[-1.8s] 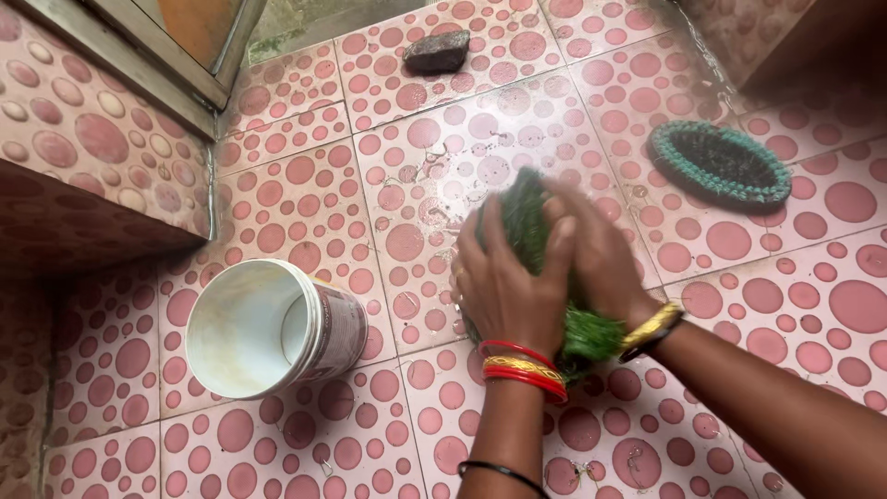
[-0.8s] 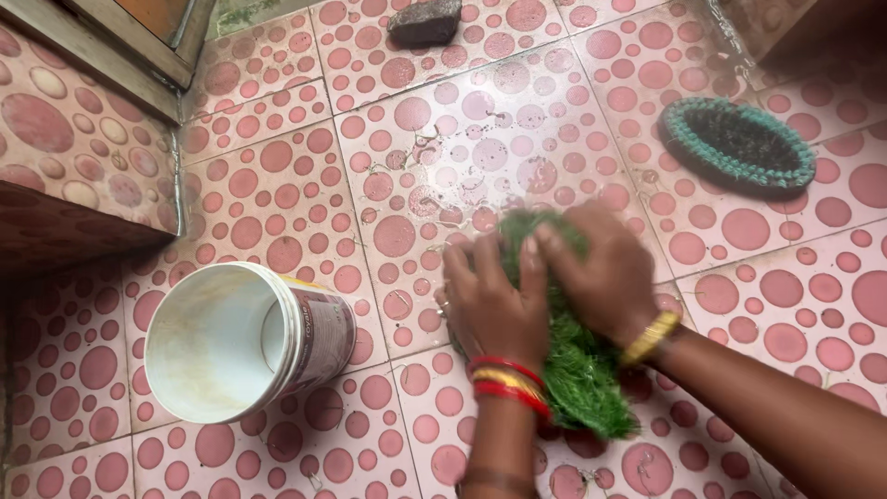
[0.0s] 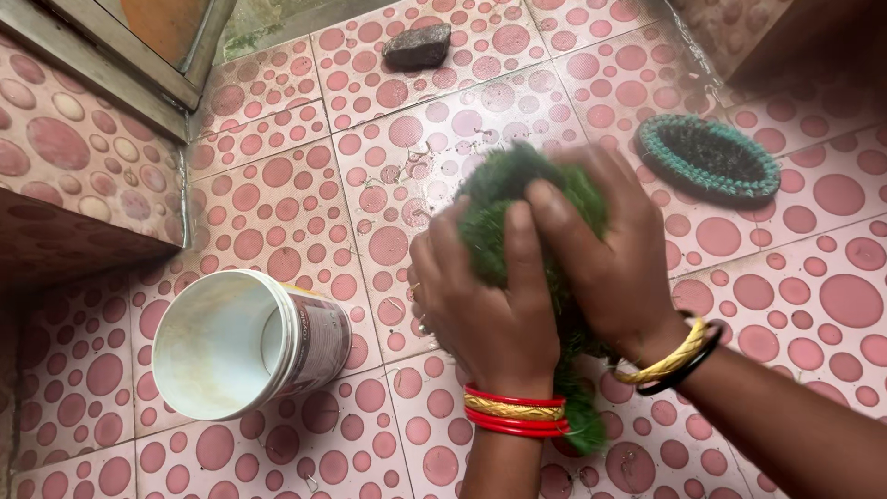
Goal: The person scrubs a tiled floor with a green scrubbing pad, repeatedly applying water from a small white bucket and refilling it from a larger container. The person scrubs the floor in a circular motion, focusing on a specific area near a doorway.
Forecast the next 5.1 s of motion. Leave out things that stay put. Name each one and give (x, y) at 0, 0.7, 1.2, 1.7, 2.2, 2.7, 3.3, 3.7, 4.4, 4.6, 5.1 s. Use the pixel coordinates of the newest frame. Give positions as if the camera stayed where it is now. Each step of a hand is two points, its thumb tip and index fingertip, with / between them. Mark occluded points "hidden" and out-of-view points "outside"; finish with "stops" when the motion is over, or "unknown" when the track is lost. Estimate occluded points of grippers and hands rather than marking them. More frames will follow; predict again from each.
green scrubbing cloth: (534, 256) (533, 295) (530, 304) (560, 325) (547, 303) (536, 312) (549, 321) (541, 298) (542, 267) (534, 264) (543, 295)
left hand: (524, 222)/(473, 216) (519, 240)/(482, 242) (458, 270)/(439, 232) (521, 269)/(506, 277) (505, 254)/(489, 266) (459, 254)/(445, 232) (501, 264)/(494, 277) (502, 252)/(488, 264) (515, 209)/(480, 202) (521, 219)/(492, 219) (513, 225)/(494, 237)
right hand: (547, 202)/(545, 181) (526, 226)/(542, 217) (578, 214)/(549, 191) (545, 275)/(553, 267) (548, 241)/(557, 254) (544, 239)/(544, 197) (531, 262)/(540, 250) (549, 249)/(549, 241) (554, 198)/(517, 188) (561, 221)/(543, 197) (542, 230)/(553, 225)

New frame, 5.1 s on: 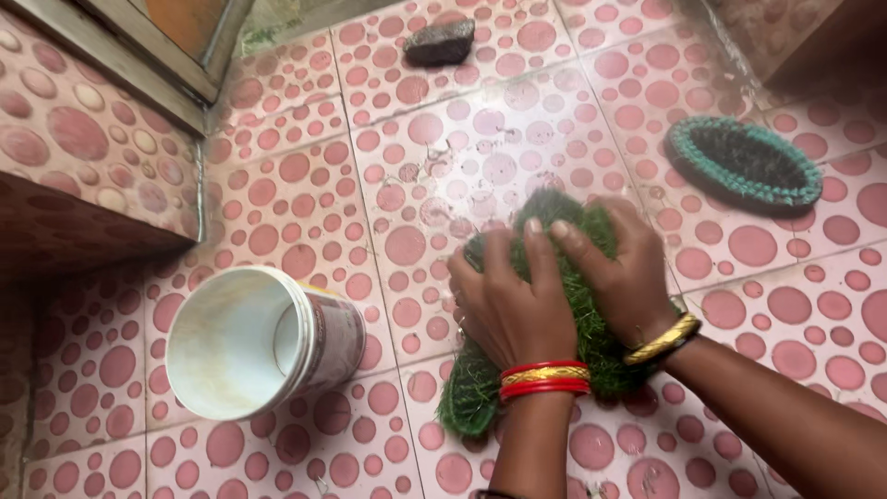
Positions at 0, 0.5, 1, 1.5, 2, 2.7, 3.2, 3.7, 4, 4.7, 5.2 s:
green scrubbing cloth: (561, 298) (560, 285) (562, 249) (552, 305) (566, 282) (574, 308) (554, 315) (569, 307) (567, 320) (562, 258) (552, 298)
left hand: (533, 224)/(511, 236) (496, 234)/(433, 209) (575, 201)/(481, 186) (526, 262)/(480, 247) (463, 223)/(488, 248) (517, 227)/(500, 222) (538, 251)/(487, 270) (488, 218)/(507, 222) (564, 262)/(514, 266) (560, 227)/(480, 216) (534, 231)/(494, 254)
right hand: (563, 230)/(573, 225) (587, 232)/(595, 175) (644, 176)/(588, 166) (563, 264)/(579, 218) (632, 170)/(591, 226) (561, 237)/(536, 208) (543, 255)/(560, 233) (554, 234)/(544, 222) (558, 272)/(565, 246) (611, 200)/(565, 170) (547, 215)/(556, 237)

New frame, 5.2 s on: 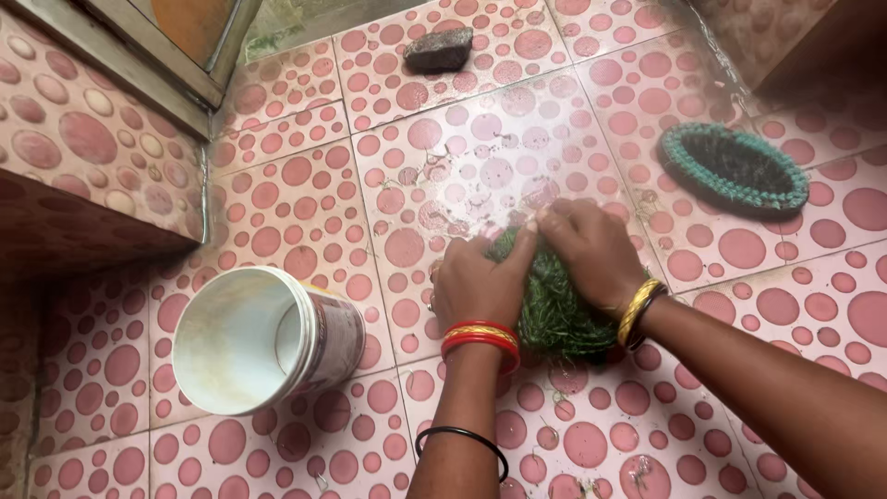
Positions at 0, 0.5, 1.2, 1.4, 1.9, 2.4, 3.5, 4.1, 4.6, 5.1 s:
green scrubbing cloth: (547, 294) (552, 273) (552, 294) (511, 317) (495, 325) hidden hidden hidden hidden hidden
small white plastic bucket: (268, 340) (268, 340) (195, 390) (199, 377) (279, 271) (162, 399) hidden hidden hidden hidden
left hand: (530, 225)/(491, 248) (469, 164)/(460, 194) (262, 348)/(122, 341) (210, 359)/(117, 346) (333, 262)/(303, 213) (328, 352)/(335, 322) unknown
right hand: (545, 208)/(554, 230) (543, 128)/(560, 171) (606, 112)/(626, 149) (607, 93)/(612, 126) (562, 165)/(574, 200) (494, 213)/(518, 171) unknown

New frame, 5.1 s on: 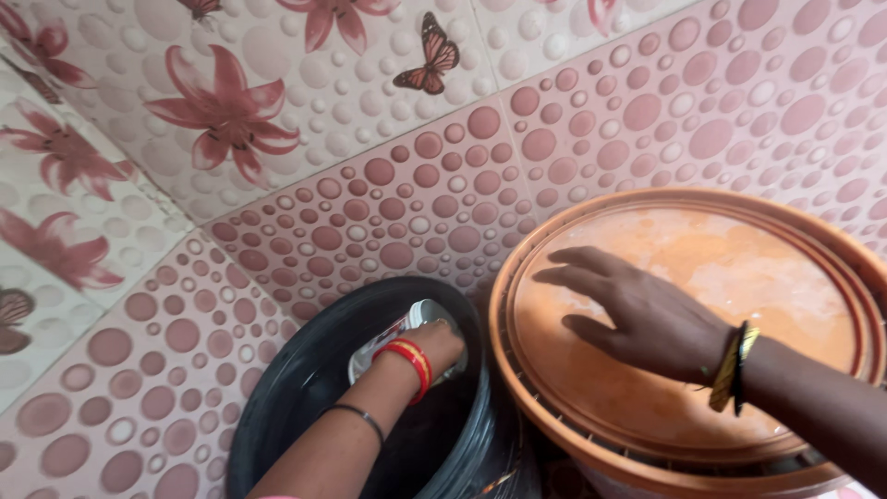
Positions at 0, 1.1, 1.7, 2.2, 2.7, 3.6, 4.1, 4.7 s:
small white plastic bucket: (402, 347) (392, 371) (376, 321) (792, 65) outside outside outside outside
left hand: (437, 351)/(444, 352) (379, 366)/(394, 354) (351, 301)/(353, 275) (734, 7)/outside outside outside outside outside
right hand: (568, 326)/(536, 269) (574, 351)/(547, 291) (633, 355)/(602, 287) outside unknown

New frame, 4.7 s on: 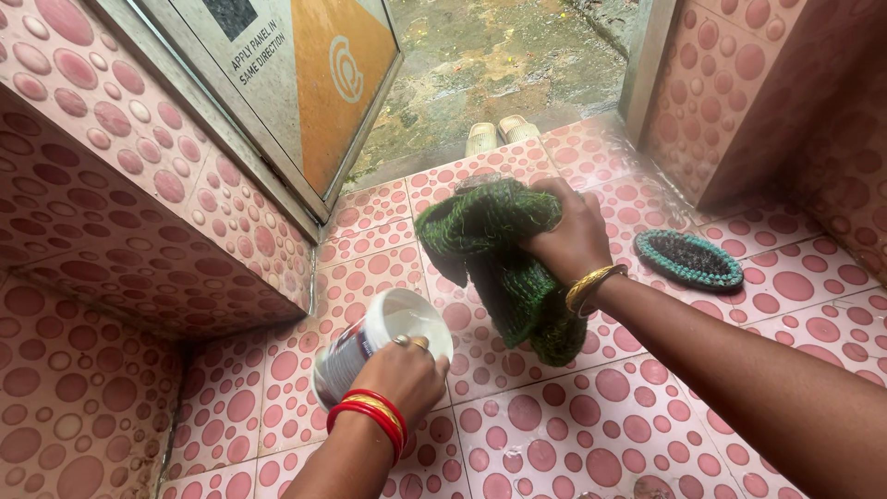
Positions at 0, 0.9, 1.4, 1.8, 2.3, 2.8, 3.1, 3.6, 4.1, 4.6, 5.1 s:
green scrubbing cloth: (502, 261) (521, 303) (555, 348) (562, 343) (560, 352) (560, 348) (555, 350) (554, 355) (533, 356) (532, 353) (556, 353)
small white plastic bucket: (380, 349) (380, 309) (417, 327) (407, 320) (429, 297) (430, 290) (420, 283) (415, 302) (383, 330) (348, 366) (356, 352)
left hand: (428, 380)/(424, 374) (397, 340)/(410, 323) (469, 382)/(460, 368) (487, 378)/(473, 373) (495, 371)/(489, 360) (501, 367)/(486, 350) (498, 359)/(487, 343) (485, 362)/(489, 351) (423, 339)/(424, 336) (376, 377)/(365, 336) (514, 310)/(512, 313)
right hand: (524, 240)/(536, 188) (527, 290)/(510, 242) (512, 375)/(499, 319) (503, 375)/(502, 322) (511, 367)/(498, 320) (515, 377)/(505, 320) (512, 380)/(503, 322) (518, 374)/(505, 322) (511, 381)/(499, 323) (547, 379)/(511, 324) (573, 360)/(545, 314)

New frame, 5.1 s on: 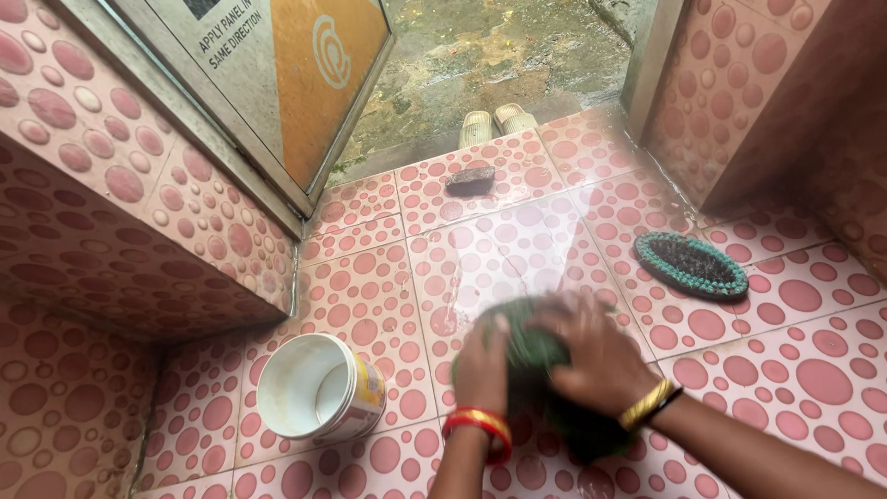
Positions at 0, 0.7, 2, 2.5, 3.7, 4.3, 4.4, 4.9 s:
green scrubbing cloth: (543, 367) (554, 370) (563, 404) (559, 361) (560, 383) (559, 377) (558, 387) (556, 375)
left hand: (499, 320)/(498, 321) (519, 300)/(499, 320) (530, 353)/(510, 362) (537, 315)/(506, 333) (524, 332)/(463, 315) (552, 336)/(530, 354) (551, 337)/(526, 347) (515, 294)/(523, 307)
right hand: (561, 376)/(533, 326) (536, 301)/(531, 291) (554, 351)/(559, 350) (578, 312)/(583, 313) (561, 334)/(575, 301) (562, 348)/(562, 332) (563, 349)/(560, 334) (556, 298)/(545, 277)

